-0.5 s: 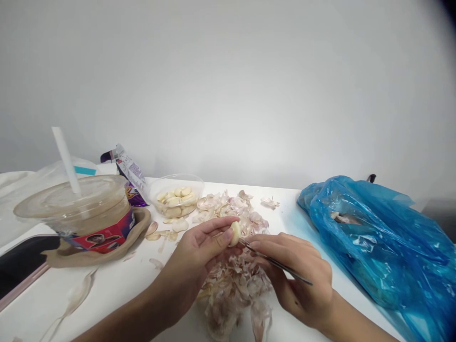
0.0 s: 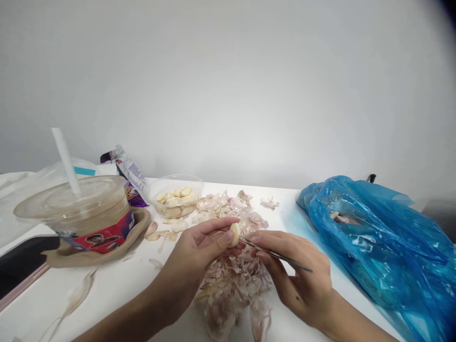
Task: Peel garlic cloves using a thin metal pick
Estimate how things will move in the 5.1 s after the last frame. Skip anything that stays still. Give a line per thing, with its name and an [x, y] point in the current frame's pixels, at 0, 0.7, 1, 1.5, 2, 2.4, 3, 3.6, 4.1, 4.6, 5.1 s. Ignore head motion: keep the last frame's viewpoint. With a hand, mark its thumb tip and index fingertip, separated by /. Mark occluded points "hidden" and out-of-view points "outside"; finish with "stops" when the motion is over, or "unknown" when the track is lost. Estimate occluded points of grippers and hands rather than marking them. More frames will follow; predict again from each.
pale garlic clove: [234, 235] [236, 239] [236, 238] [237, 239] [237, 239] [236, 239] [241, 244] [238, 241] stops
thin metal pick: [275, 255] [272, 249] [270, 254] [267, 254] [267, 253] [266, 253] [255, 275] [279, 264] [279, 256] [270, 249] [280, 252]
left hand: [236, 232]/[238, 221] [239, 236]/[241, 225] [239, 234]/[242, 225] [240, 235]/[243, 226] [241, 235]/[243, 227] [240, 235]/[243, 228] [244, 237]/[248, 232] [240, 235]/[238, 230] [243, 234]/[237, 229] [245, 239]/[236, 239] [241, 237]/[231, 238]
right hand: [263, 259]/[255, 244] [262, 256]/[253, 248] [259, 259]/[249, 248] [257, 262]/[246, 248] [257, 260]/[246, 246] [257, 262]/[246, 248] [246, 282]/[237, 274] [263, 268]/[256, 253] [266, 262]/[258, 250] [267, 259]/[261, 245] [272, 259]/[265, 246]

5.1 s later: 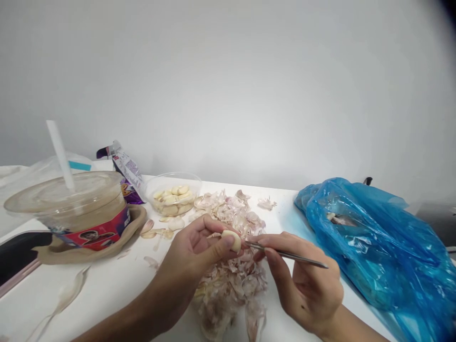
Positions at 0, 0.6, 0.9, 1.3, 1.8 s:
pale garlic clove: [232, 239] [234, 243] [234, 245] [231, 242] [232, 250]
thin metal pick: [276, 252] [272, 257] [272, 252] [271, 272] [275, 296]
right hand: [269, 259]/[262, 245] [266, 265]/[258, 250] [267, 258]/[260, 248] [262, 271]/[248, 262] [264, 281]/[247, 268]

